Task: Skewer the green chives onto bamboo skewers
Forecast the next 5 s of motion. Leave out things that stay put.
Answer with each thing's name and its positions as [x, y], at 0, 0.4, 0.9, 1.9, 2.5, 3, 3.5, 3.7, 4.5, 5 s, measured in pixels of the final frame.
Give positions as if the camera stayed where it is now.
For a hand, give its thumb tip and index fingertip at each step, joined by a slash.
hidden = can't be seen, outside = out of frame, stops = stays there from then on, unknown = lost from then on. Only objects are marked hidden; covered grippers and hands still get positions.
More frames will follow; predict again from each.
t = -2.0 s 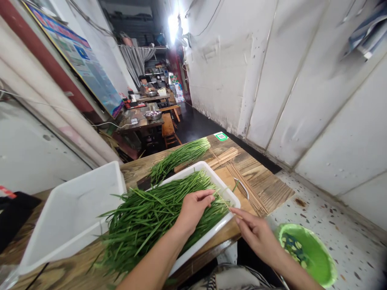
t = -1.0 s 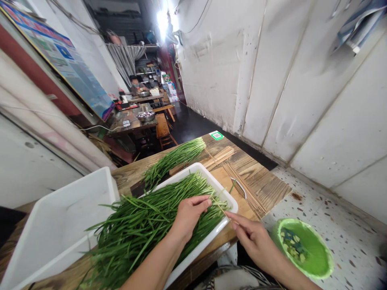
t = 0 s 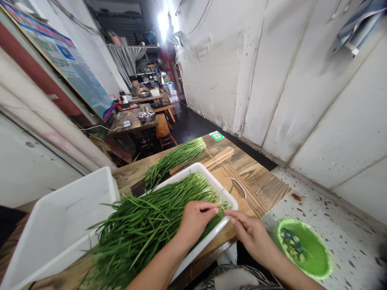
bamboo skewer: [227, 213] [236, 212] [237, 213] [236, 215] [236, 216] [237, 207] [238, 211] [236, 213] [235, 214] [234, 211]
green chive stalk: hidden hidden [221, 192] [217, 192] [219, 193] [232, 206] hidden hidden hidden hidden
green chive stalk: hidden hidden hidden hidden hidden hidden hidden [216, 191] [217, 191] [222, 199]
left hand: [219, 209]/[221, 206] [216, 206]/[221, 205] [222, 197]/[225, 194] [218, 195]/[217, 191] [217, 196]/[218, 192] [228, 206]/[232, 203] unknown
right hand: [231, 218]/[223, 216] [236, 214]/[234, 219] [240, 218]/[233, 219] [238, 221]/[229, 217] [239, 221]/[229, 220] [235, 209]/[228, 211] [239, 213]/[231, 212] [238, 216]/[230, 216] [235, 218]/[228, 219] [235, 212]/[229, 216]

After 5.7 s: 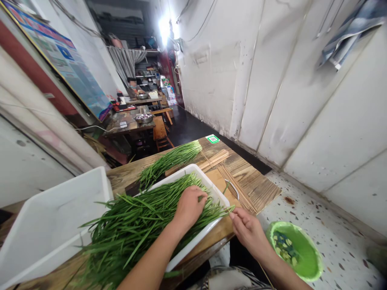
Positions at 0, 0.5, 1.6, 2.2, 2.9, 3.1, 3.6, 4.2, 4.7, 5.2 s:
bamboo skewer: [230, 212] [228, 213] [228, 212] [228, 213] [226, 202] [229, 206] [232, 213] [234, 215] [232, 211] [232, 211]
green chive stalk: [207, 194] [208, 188] [210, 188] [210, 189] [218, 195] hidden hidden hidden hidden hidden
left hand: [206, 198]/[209, 200] [209, 189]/[209, 189] [209, 192]/[210, 189] [209, 192]/[211, 189] [214, 195]/[218, 193] [192, 187]/[197, 187] [209, 208]/[208, 209] [210, 206]/[212, 210] [210, 193]/[211, 192] [209, 193]/[211, 190]
right hand: [229, 214]/[228, 222] [226, 214]/[224, 220] [227, 215]/[225, 222] [228, 215]/[224, 224] [225, 201]/[220, 201] [228, 205]/[223, 206] [230, 214]/[225, 214] [233, 217]/[225, 215] [231, 210]/[224, 213] [229, 212]/[224, 215]

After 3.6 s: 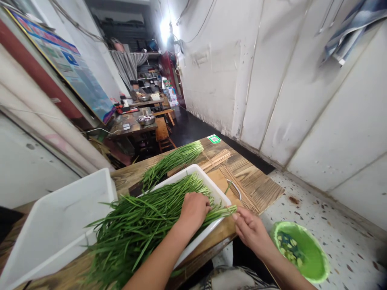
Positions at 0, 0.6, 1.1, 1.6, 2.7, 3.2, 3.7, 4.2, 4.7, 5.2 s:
left hand: [211, 209]/[210, 210] [212, 206]/[214, 211] [211, 193]/[212, 192] [211, 193]/[212, 191] [210, 193]/[212, 191] [210, 193]/[212, 191] [214, 197]/[219, 194] [210, 206]/[209, 208] [210, 208]/[210, 212] [207, 204]/[208, 209]

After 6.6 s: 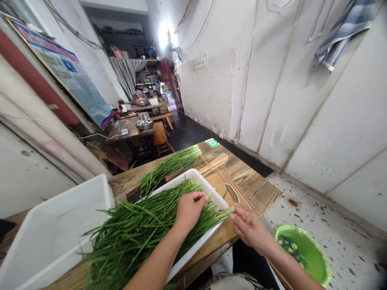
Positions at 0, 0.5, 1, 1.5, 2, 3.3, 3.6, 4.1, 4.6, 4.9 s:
left hand: [207, 197]/[209, 196] [206, 197]/[209, 196] [207, 198]/[210, 196] [211, 202]/[214, 198] [202, 208]/[204, 210] [207, 198]/[210, 195] [207, 198]/[209, 194] [207, 198]/[210, 194] [207, 198]/[209, 194] [212, 203]/[217, 200]

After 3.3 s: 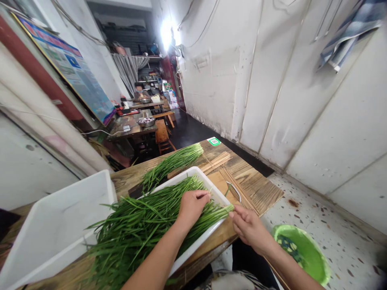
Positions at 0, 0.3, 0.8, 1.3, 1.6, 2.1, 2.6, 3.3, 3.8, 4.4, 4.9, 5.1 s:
left hand: [209, 196]/[212, 193] [209, 196]/[211, 192] [209, 196]/[212, 192] [209, 195]/[211, 192] [214, 201]/[218, 198] [203, 201]/[203, 204] [201, 195]/[202, 196] [207, 194]/[208, 195] [207, 193]/[208, 191] stops
right hand: [228, 212]/[227, 216] [226, 212]/[229, 218] [228, 212]/[226, 217] [228, 212]/[225, 216] [226, 208]/[225, 212] [227, 211]/[223, 210] [227, 211]/[224, 212] stops

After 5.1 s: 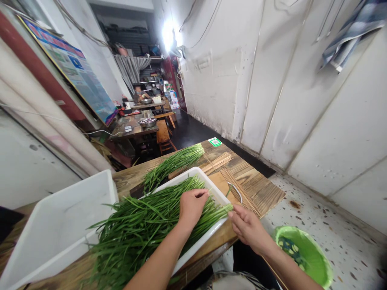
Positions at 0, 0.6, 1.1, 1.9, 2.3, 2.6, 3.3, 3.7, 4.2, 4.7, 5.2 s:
green chive stalk: [209, 192] [209, 192] [209, 192] [210, 193] [210, 193] [220, 203] hidden hidden hidden hidden hidden
left hand: [207, 193]/[209, 191] [207, 193]/[210, 191] [207, 194]/[210, 191] [209, 195]/[211, 193] [209, 195]/[211, 192] [217, 206]/[223, 204] [217, 207]/[223, 209] [218, 205]/[221, 208] [213, 208]/[216, 210] [203, 196]/[206, 199] [204, 194]/[204, 199]
right hand: [227, 212]/[226, 215] [227, 211]/[224, 214] [227, 212]/[225, 214] [227, 212]/[223, 214] [227, 212]/[223, 213] [225, 209]/[222, 207] [228, 211]/[224, 212] [228, 210]/[225, 213] [227, 211]/[226, 216] stops

